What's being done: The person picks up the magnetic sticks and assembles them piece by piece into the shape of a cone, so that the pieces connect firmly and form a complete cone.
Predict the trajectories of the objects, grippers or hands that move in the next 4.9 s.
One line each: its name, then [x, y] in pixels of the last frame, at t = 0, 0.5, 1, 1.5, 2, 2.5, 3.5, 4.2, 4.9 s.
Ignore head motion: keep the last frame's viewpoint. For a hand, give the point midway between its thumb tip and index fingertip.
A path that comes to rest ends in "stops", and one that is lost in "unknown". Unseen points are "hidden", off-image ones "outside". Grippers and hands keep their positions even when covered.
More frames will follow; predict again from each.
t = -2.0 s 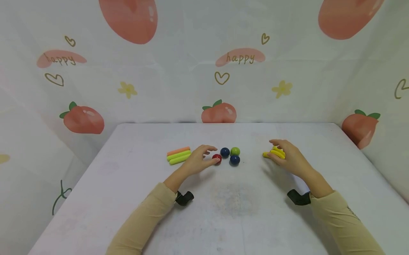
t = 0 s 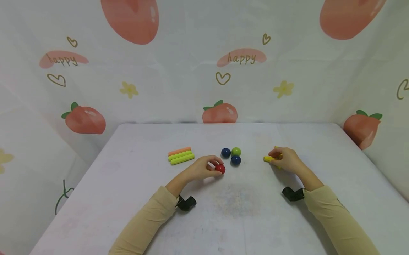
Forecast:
red magnetic ball: [220, 169] [219, 172] [220, 175] [222, 176] [224, 179] [224, 179] [225, 179] [225, 179] [229, 179]
curved yellow magnetic stick: [271, 160] [263, 167] [253, 174] [246, 178] [242, 181] [241, 181] [241, 181] [241, 181] [239, 195]
left hand: [220, 170] [219, 173] [220, 176] [221, 177] [223, 179] [224, 180] [225, 180] stops
right hand: [269, 160] [259, 167] [248, 174] [241, 178] [237, 181] [235, 181] [234, 181] stops

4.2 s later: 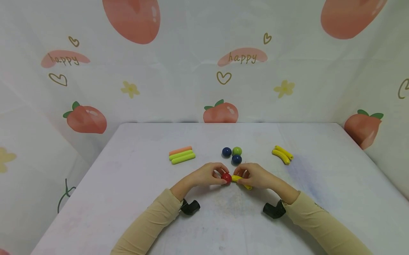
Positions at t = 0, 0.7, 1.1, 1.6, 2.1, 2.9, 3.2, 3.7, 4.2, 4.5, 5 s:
red magnetic ball: [226, 178] [230, 178] [233, 179] [239, 179] [242, 180] [241, 183] stops
curved yellow magnetic stick: [242, 181] [240, 194] [230, 197] [231, 193] [230, 190] stops
curved yellow magnetic stick: [282, 155] [282, 155] [282, 155] [282, 155] [282, 155] [282, 155] [282, 155] [280, 155] [278, 156] [277, 157] [272, 159]
left hand: [226, 179] [228, 178] [230, 177] [226, 195] [220, 191] stops
right hand: [235, 181] [232, 181] [231, 182] [238, 182] [240, 183] [265, 156] [275, 151] [277, 154] [277, 156] [276, 157] [269, 160]

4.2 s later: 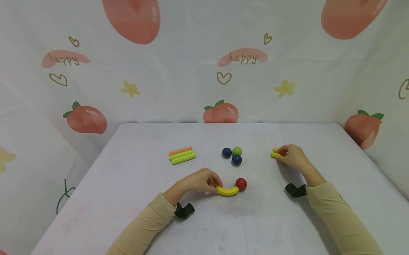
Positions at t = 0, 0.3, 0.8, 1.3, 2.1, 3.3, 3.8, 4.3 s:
red magnetic ball: [241, 184] [241, 184] [242, 185] [242, 187] [242, 187] [247, 191] [250, 192] [251, 189]
curved yellow magnetic stick: [228, 192] [228, 192] [228, 192] [228, 194] [228, 194] [232, 197] [237, 199] [241, 199]
curved yellow magnetic stick: [278, 157] [278, 158] [272, 160] [266, 165] [255, 174] [251, 177] [249, 176] [245, 174]
left hand: [218, 193] [218, 193] [218, 193] [218, 193] [219, 194] [223, 195] [227, 197] [230, 201]
right hand: [277, 157] [276, 157] [269, 161] [262, 165] [253, 170] [247, 174] [243, 175] [244, 177]

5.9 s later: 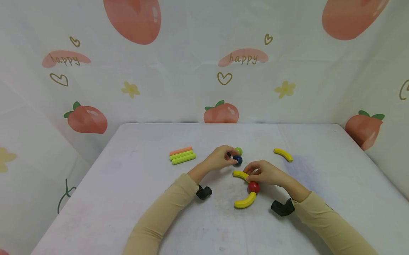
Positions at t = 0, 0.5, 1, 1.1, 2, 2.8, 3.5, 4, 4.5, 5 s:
red magnetic ball: [253, 187] [253, 187] [253, 187] [253, 187] [253, 187] [252, 187] [252, 188] [249, 193] [239, 200] [225, 199]
curved yellow magnetic stick: [246, 203] [246, 202] [246, 203] [246, 203] [246, 203] [248, 204] [245, 205] [237, 205] [222, 205] [210, 194]
curved yellow magnetic stick: [243, 175] [243, 175] [242, 175] [242, 175] [242, 175] [241, 176] [241, 176] [242, 178] [242, 186] [237, 191]
dark blue magnetic ball: [238, 160] [237, 160] [235, 163] [235, 164] [224, 170] [225, 175] [226, 174] [227, 172] [232, 173] [235, 174]
left hand: [236, 160] [238, 162] [236, 164] [235, 164] [224, 171] [224, 176] [225, 175] [226, 173] [230, 173] [234, 174]

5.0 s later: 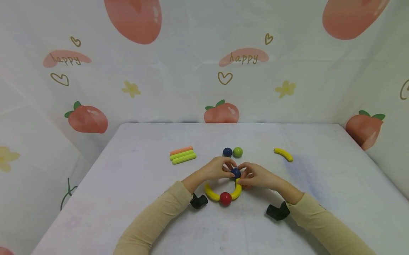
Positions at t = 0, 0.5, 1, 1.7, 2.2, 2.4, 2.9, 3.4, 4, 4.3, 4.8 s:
red magnetic ball: [225, 198] [219, 195] [221, 190] [219, 189] [214, 187] stops
curved yellow magnetic stick: [210, 193] [208, 188] [211, 180] [214, 175] [214, 172] stops
curved yellow magnetic stick: [237, 191] [234, 192] [236, 190] [235, 191] [229, 193] stops
curved yellow magnetic stick: [284, 154] [284, 154] [284, 154] [284, 154] [284, 154] [284, 154] [284, 154] [284, 154] [283, 153] [282, 154] [276, 156]
dark blue magnetic ball: [235, 174] [237, 175] [243, 175] [243, 178] [242, 184] stops
left hand: [234, 173] [234, 173] [216, 168] [213, 173] stops
right hand: [236, 177] [236, 178] [241, 178] [242, 180] [243, 187] [244, 189] [253, 172] [273, 154] [283, 153] [282, 155] [276, 158]

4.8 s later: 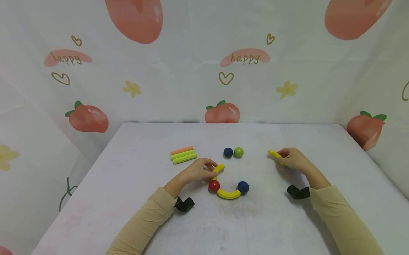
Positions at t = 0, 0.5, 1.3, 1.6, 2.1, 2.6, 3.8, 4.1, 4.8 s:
red magnetic ball: [214, 186] [214, 187] [215, 187] [215, 187] [215, 187] [216, 189] [222, 195] [230, 198] [242, 199]
curved yellow magnetic stick: [217, 171] [217, 171] [217, 172] [217, 172] [217, 172] [217, 172] [217, 180] [220, 185] [227, 191]
curved yellow magnetic stick: [229, 195] [229, 195] [230, 196] [230, 196] [230, 196] [231, 197] [239, 199] [246, 197] [256, 191]
curved yellow magnetic stick: [277, 157] [266, 161] [256, 168] [255, 170] [252, 173] [251, 172] [246, 170] [243, 169] [243, 167]
dark blue magnetic ball: [243, 187] [243, 187] [244, 187] [244, 187] [244, 188] [244, 187] [248, 187] [251, 181] [255, 174]
left hand: [216, 172] [216, 173] [217, 173] [217, 173] [217, 173] [217, 173] [220, 176] [220, 179] [221, 185]
right hand: [277, 158] [264, 164] [254, 170] [251, 172] [248, 174] [246, 172] [240, 175] [243, 175] [246, 172]

